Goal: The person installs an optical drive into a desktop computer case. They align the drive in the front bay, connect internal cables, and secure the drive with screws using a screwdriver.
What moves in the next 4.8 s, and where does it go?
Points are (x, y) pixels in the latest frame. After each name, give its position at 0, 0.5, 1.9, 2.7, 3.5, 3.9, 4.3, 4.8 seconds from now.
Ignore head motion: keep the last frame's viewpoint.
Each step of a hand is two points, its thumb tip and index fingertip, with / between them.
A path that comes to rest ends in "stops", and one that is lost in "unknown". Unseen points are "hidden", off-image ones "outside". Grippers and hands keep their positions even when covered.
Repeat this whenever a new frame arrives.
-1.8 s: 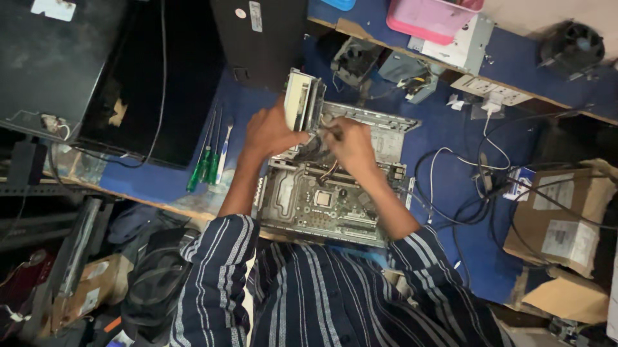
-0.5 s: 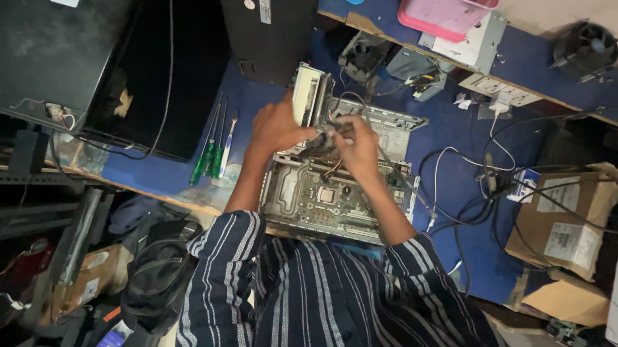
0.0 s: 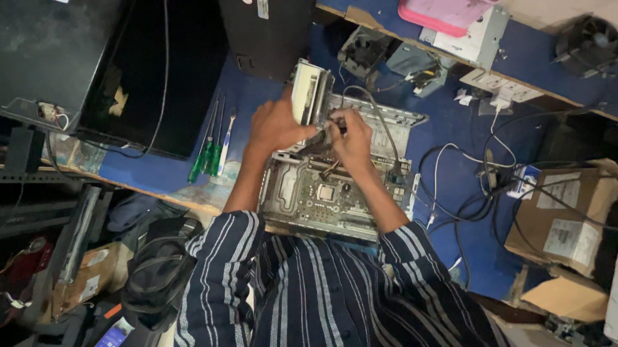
right hand: (331, 124)/(334, 116) (338, 123)/(332, 115) (380, 127)/(381, 134) (338, 114)/(335, 110) (348, 124)/(360, 97) (316, 129)/(327, 69) (316, 126)/(316, 87) (304, 178)/(307, 150)

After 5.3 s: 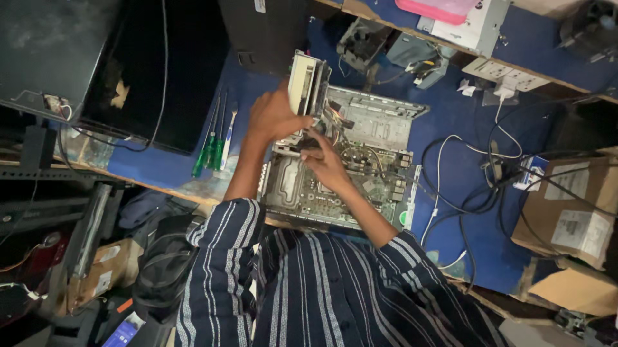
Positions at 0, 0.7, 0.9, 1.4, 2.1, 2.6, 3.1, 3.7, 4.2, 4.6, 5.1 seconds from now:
cream optical drive in metal cage: (307, 87) (307, 86) (308, 85) (305, 83) (305, 84) (306, 81) (315, 87) (316, 88) (310, 100) stops
left hand: (309, 122)/(296, 87) (312, 121)/(297, 83) (313, 121)/(296, 78) (314, 120)/(299, 81) (313, 122)/(300, 83) (311, 120)/(295, 80) (323, 124)/(294, 81) (326, 117)/(298, 79) (305, 64)/(315, 65) (308, 77)/(312, 76) (306, 82)/(308, 79)
right hand: (301, 158)/(308, 121) (317, 173)/(317, 171) (343, 108)/(349, 112) (314, 87)/(329, 103) (320, 87)/(314, 94) (321, 85)/(320, 95) (330, 96)/(341, 110) (337, 101)/(355, 109) (335, 102)/(351, 114) (335, 104)/(352, 116) (337, 105)/(354, 118)

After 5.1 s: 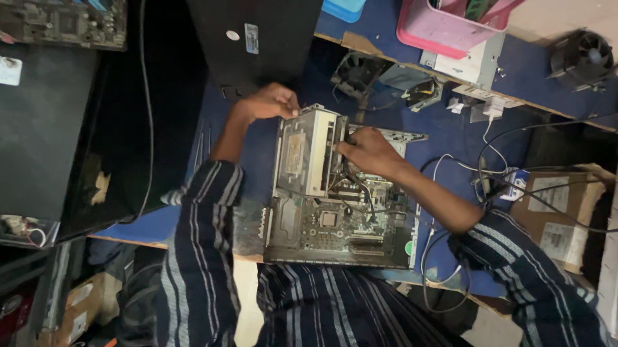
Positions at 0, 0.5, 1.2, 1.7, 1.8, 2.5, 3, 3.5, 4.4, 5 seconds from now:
bundle of internal drive cables: (350, 177) (350, 177) (350, 177) (350, 177) (350, 177) (350, 177) (350, 177) (350, 177) (352, 178) (369, 134)
left hand: (303, 120)/(304, 117) (302, 120)/(300, 116) (304, 124)/(299, 119) (301, 119)/(305, 117) (301, 120)/(305, 117) (282, 119)/(282, 109) (267, 214)/(258, 198) (304, 235)/(295, 216) (355, 173)/(352, 163) (353, 90)/(361, 96)
right hand: (339, 147)/(356, 157) (337, 154)/(350, 163) (341, 159)/(358, 169) (346, 170)/(354, 172) (351, 167)/(355, 165) (409, 200)/(413, 196) (416, 223)/(426, 211) (415, 222)/(420, 215) (428, 232)/(427, 230) (444, 225)/(460, 211)

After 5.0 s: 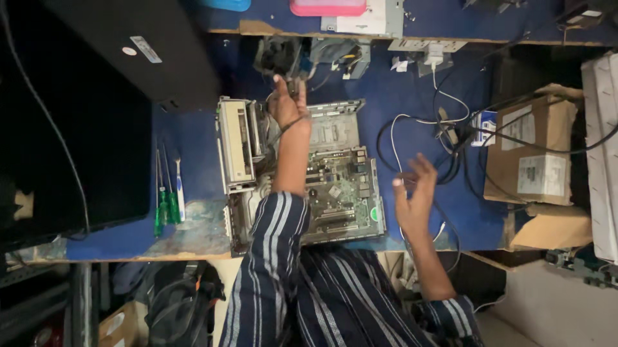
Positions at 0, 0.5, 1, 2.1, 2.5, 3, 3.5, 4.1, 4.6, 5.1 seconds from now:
bundle of internal drive cables: (286, 104) (284, 92) (296, 91) (304, 97) (308, 100) (305, 86) (304, 96) (304, 90) (294, 88) (283, 113)
left hand: (275, 70)/(287, 74) (286, 77)/(279, 87) (303, 95)/(301, 112) (309, 147)/(298, 112) (305, 126)/(288, 100) (297, 92)/(283, 65) (298, 116)/(286, 95) (299, 99)/(297, 102) (305, 98)/(293, 92) (330, 187)/(330, 161)
right hand: (398, 179)/(410, 161) (346, 209)/(346, 201) (341, 216)/(341, 210) (318, 112)/(306, 98) (322, 114)/(324, 111) (309, 85)/(304, 63) (318, 101)/(313, 94) (304, 88)/(302, 86) (372, 133)/(370, 128) (366, 200)/(365, 193)

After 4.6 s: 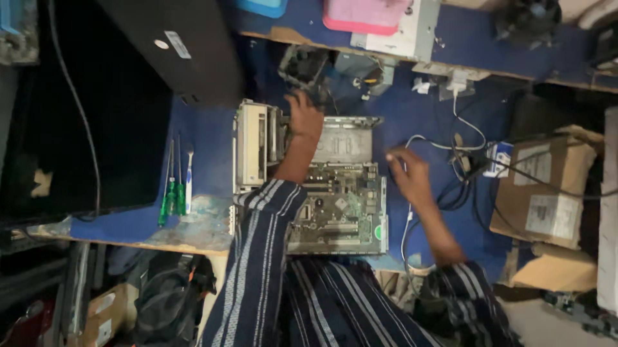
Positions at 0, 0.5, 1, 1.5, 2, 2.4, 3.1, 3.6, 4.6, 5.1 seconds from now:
bundle of internal drive cables: (314, 98) (300, 122) (291, 144) (295, 134) (294, 135) (292, 140) (294, 137) (297, 134) (298, 132) (293, 146)
left hand: (323, 110)/(312, 101) (336, 201)/(340, 175) (247, 228)/(235, 214) (245, 231)/(233, 214) (246, 233)/(233, 214) (247, 236)/(234, 215) stops
right hand: (386, 153)/(385, 148) (371, 218)/(371, 211) (294, 173)/(291, 169) (280, 162)/(278, 159) (275, 160)/(273, 155) (286, 178)/(280, 168) (268, 161)/(256, 146) (290, 171)/(281, 163) (275, 152)/(277, 131) (301, 181)/(301, 172)

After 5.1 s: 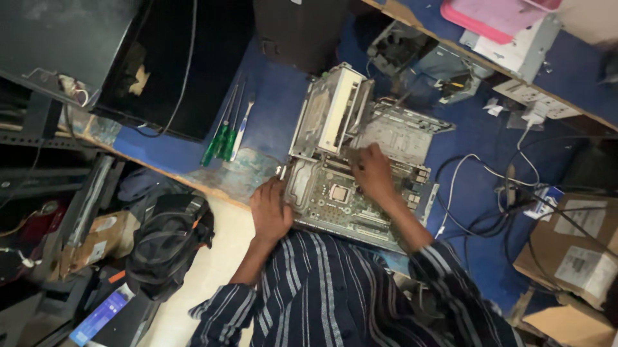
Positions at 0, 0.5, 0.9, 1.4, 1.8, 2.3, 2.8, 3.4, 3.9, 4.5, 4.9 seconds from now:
green-handled screwdriver: (224, 134) (224, 134) (227, 137) (212, 158) (259, 199) (306, 197) (319, 179) (327, 180) (331, 181) (328, 176) (335, 170)
left hand: (289, 203)/(282, 178) (224, 153)/(206, 145) (229, 148)/(213, 149) (200, 153)/(186, 149) (228, 186)/(216, 177) (273, 175)/(263, 168) (308, 172)/(300, 165) (323, 178)/(315, 170) (325, 179)/(320, 173) (325, 176)/(324, 165) (331, 174)/(332, 163)
right hand: (353, 164)/(354, 155) (427, 233)/(430, 232) (428, 249)/(430, 248) (426, 242)/(429, 241) (417, 234)/(420, 232) (410, 230)/(414, 227) (395, 229)/(398, 225) (399, 229)/(403, 226) (398, 229)/(402, 226) (329, 182)/(339, 167) (332, 174)/(343, 161)

